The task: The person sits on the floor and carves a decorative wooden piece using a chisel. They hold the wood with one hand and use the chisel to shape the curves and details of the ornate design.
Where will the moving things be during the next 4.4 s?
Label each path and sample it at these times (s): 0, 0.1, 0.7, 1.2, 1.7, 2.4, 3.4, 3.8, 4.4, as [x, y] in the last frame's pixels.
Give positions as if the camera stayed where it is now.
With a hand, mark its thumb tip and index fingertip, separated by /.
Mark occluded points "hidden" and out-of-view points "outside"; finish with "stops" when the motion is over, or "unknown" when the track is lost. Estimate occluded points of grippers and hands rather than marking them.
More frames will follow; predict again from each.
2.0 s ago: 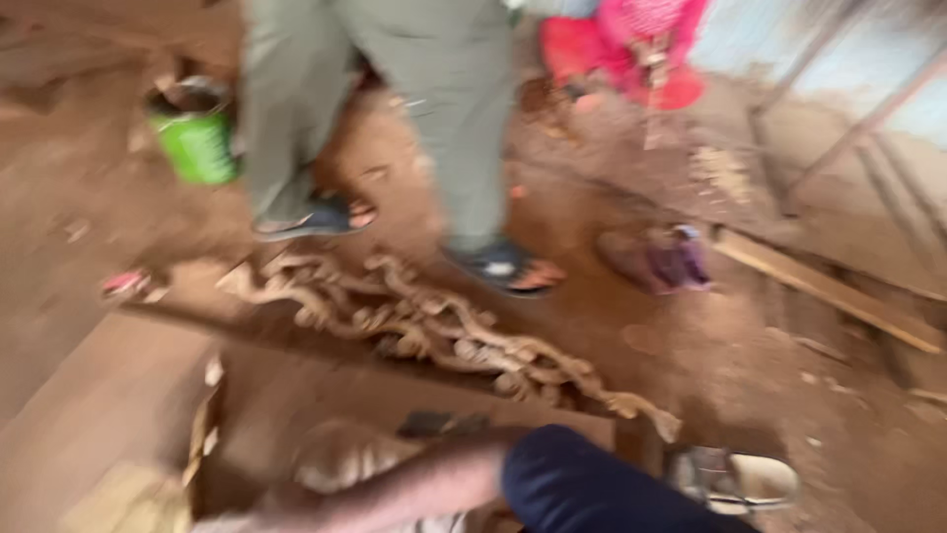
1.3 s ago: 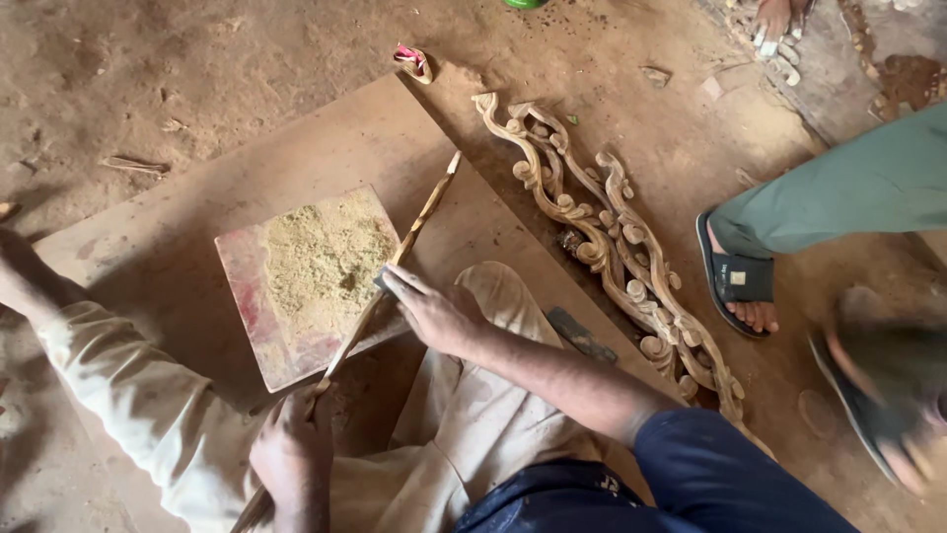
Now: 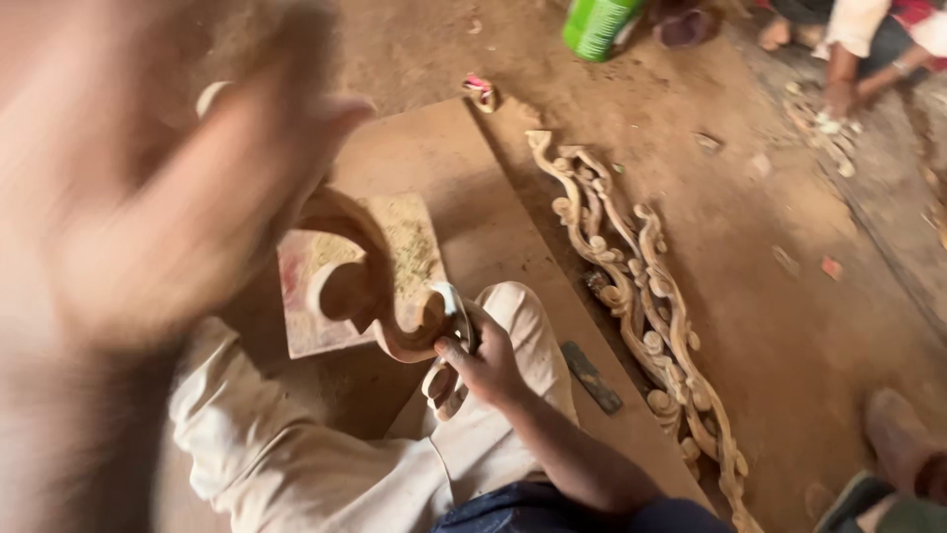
long carved wooden scroll piece: [337, 215] [274, 191] [317, 189] [335, 182] [331, 189] [354, 174] [328, 182] [344, 176] [335, 187]
small folded dark sandpaper: [456, 314] [454, 330] [458, 315] [430, 317] [436, 320] [404, 312] [423, 304] [427, 314] hidden
left hand: [315, 145]/[291, 95] [277, 118]/[280, 72] [356, 180]/[341, 133] [370, 185]/[346, 128] [374, 198]/[354, 134] [379, 193]/[356, 132] [365, 200]/[339, 138] [371, 191]/[346, 132] [368, 202]/[344, 138]
right hand: [437, 347]/[440, 307] [433, 356]/[434, 321] [476, 348]/[442, 319] [465, 323]/[422, 322] [449, 329]/[430, 322] [434, 329]/[432, 302] [452, 335]/[427, 317] [443, 316]/[416, 314] [453, 345]/[423, 310]

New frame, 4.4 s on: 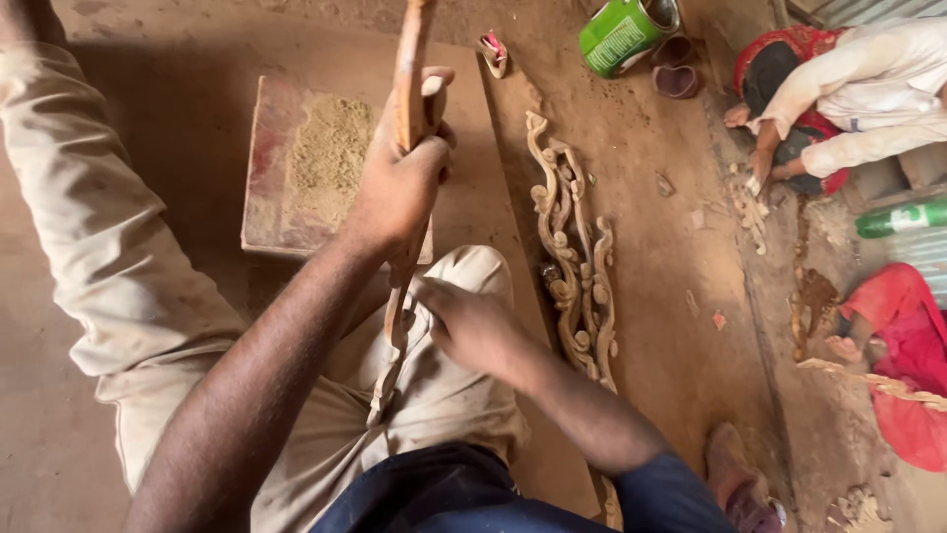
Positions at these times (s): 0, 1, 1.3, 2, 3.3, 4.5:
long carved wooden scroll piece: [411, 116] [273, 109] [275, 90] [259, 120] [339, 146] [267, 142]
small folded dark sandpaper: hidden [443, 298] [371, 273] [383, 305] [418, 309] [401, 352]
left hand: [440, 145]/[442, 69] [275, 86]/[322, 105] [266, 97]/[307, 122] [253, 108]/[288, 139] [398, 199]/[400, 205] [330, 195]/[335, 199]
right hand: [442, 317]/[420, 274] [432, 321]/[433, 265] [389, 317]/[381, 251] [389, 343]/[393, 283] [425, 334]/[411, 294] [424, 377]/[417, 320]

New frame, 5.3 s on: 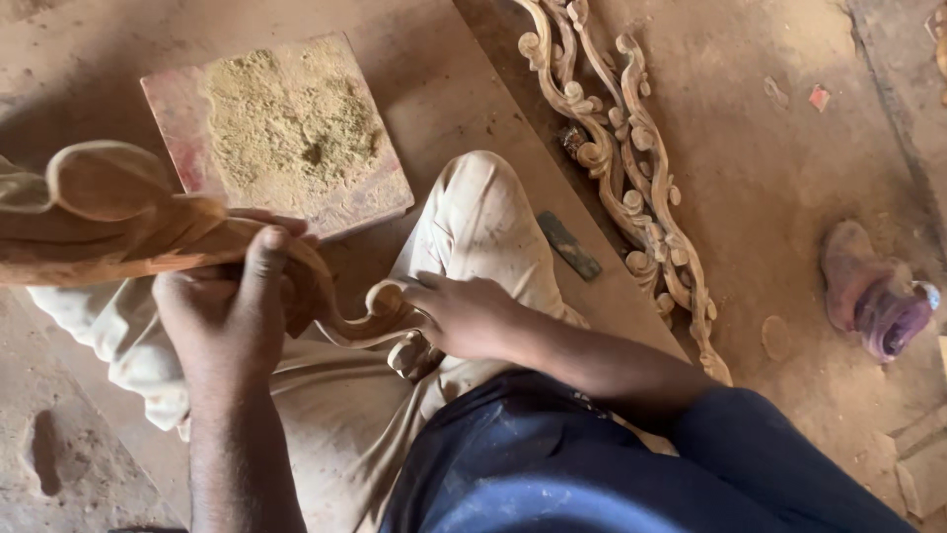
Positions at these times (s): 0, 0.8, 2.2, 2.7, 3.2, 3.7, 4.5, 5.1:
long carved wooden scroll piece: [148, 237] [115, 260] [186, 236] [137, 251] [88, 304] [79, 352] [179, 396] [197, 441]
small folded dark sandpaper: hidden [402, 308] [433, 320] [436, 335] [451, 330] [376, 316] [352, 175] [363, 176]
left hand: [270, 230]/[271, 230] [226, 260]/[222, 259] [310, 233]/[308, 229] [271, 243]/[277, 237] [218, 295]/[228, 303] [106, 349]/[113, 327] [128, 425]/[169, 345] [349, 312]/[288, 274]
right hand: [428, 325]/[395, 288] [417, 338]/[400, 308] [432, 303]/[419, 290] [426, 314]/[413, 294] [441, 303]/[409, 259] [400, 348]/[372, 288] [366, 203]/[343, 129] [372, 203]/[341, 136]

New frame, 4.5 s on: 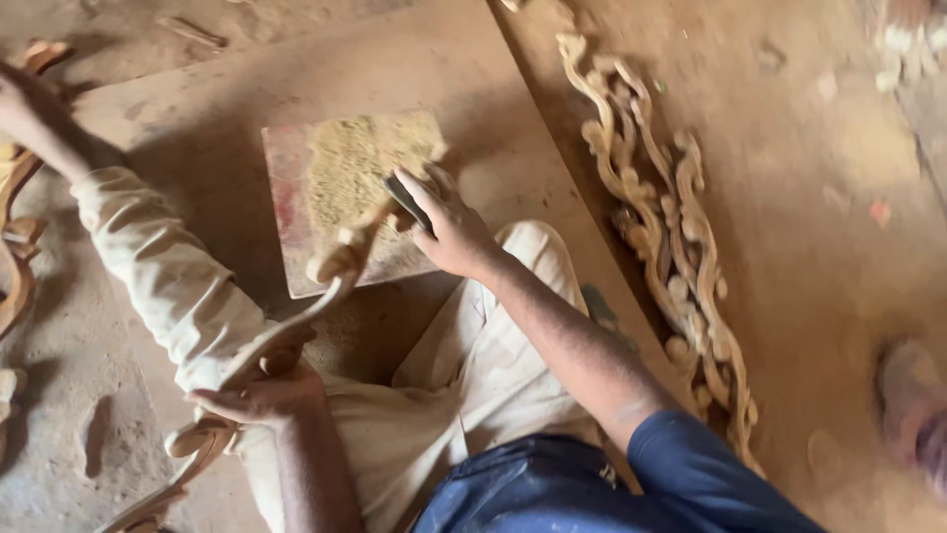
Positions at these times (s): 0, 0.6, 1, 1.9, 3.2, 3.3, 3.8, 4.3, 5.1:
long carved wooden scroll piece: [237, 378] [245, 417] [248, 412] [254, 406] [322, 308] [332, 316] [327, 325] [277, 372] [280, 386]
small folded dark sandpaper: [408, 201] [417, 203] [375, 229] [392, 230] [416, 196] [399, 226] [408, 198] [420, 200] [412, 228]
left hand: [193, 395]/[236, 332] [390, 318]/[344, 278] [389, 262]/[372, 264] [371, 272]/[359, 266] [370, 277]/[360, 267] [371, 278]/[361, 267] [374, 279]/[365, 273] stops
right hand: [417, 227]/[406, 162] [423, 228]/[403, 167] [416, 249]/[364, 209] [417, 244]/[393, 199] [419, 225]/[406, 202] [417, 228]/[405, 204] [419, 215]/[412, 191] [420, 226]/[410, 199] [419, 230]/[403, 201]

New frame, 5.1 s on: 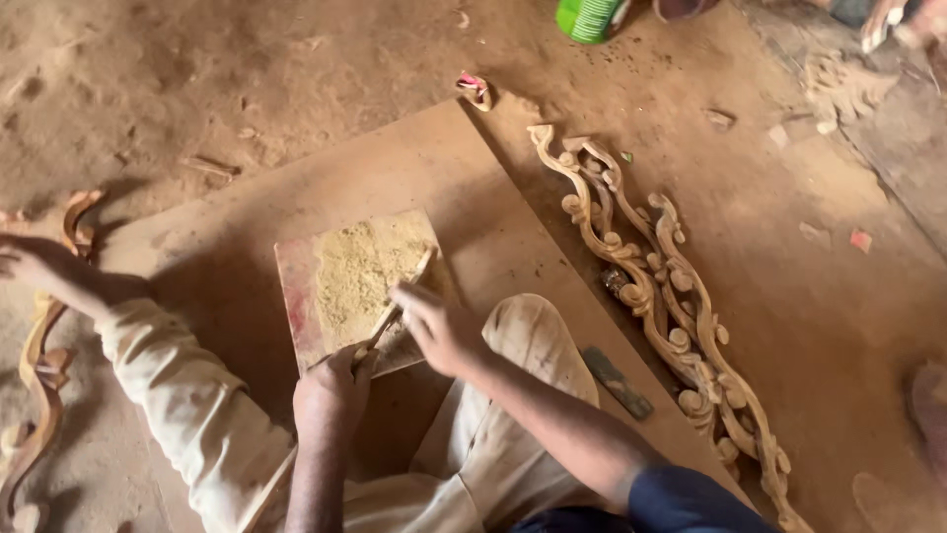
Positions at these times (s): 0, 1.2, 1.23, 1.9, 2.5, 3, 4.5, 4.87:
long carved wooden scroll piece: [281, 471] [261, 483] [262, 483] [253, 483] [233, 489] [230, 497] outside outside
small folded dark sandpaper: [397, 302] [422, 237] [422, 233] [417, 240] [477, 261] [493, 296] [418, 269] [425, 295]
left hand: [372, 350]/[360, 344] [368, 324]/[361, 332] [368, 324]/[361, 332] [367, 330]/[361, 336] [341, 323]/[327, 330] [355, 363]/[312, 328] [341, 361]/[320, 354] [386, 421]/[341, 375]
right hand: [403, 303]/[386, 278] [432, 253]/[408, 228] [435, 253]/[412, 228] [437, 241]/[422, 221] [489, 269]/[474, 250] [494, 309]/[487, 280] [428, 280]/[401, 251] [426, 310]/[410, 282]

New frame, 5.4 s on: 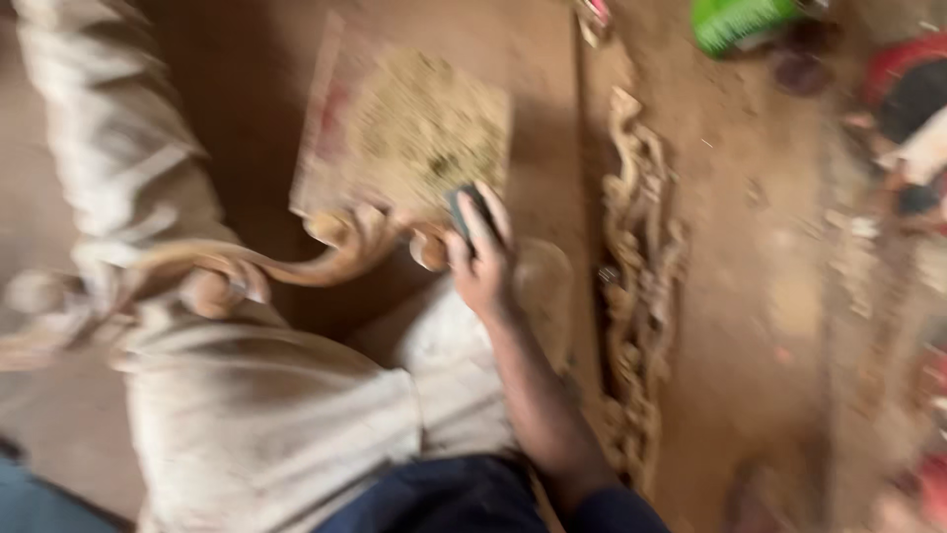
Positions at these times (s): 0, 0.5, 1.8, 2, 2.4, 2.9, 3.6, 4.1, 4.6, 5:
long carved wooden scroll piece: [148, 269] [139, 303] [101, 50] [122, 38] [170, 20] [199, 49] [261, 121] [184, 42] [189, 45] [188, 37]
small folded dark sandpaper: [469, 213] [478, 227] [469, 308] [427, 290] [382, 277] [367, 258] [383, 230] [380, 280] [353, 220] [356, 209]
right hand: [457, 236]/[467, 201] [458, 242]/[469, 205] [470, 332]/[472, 296] [435, 323]/[433, 287] [385, 292]/[380, 249] [388, 303]/[380, 262] [398, 279]/[395, 238] [376, 301]/[381, 253] [367, 275]/[376, 220] [368, 263]/[379, 210]

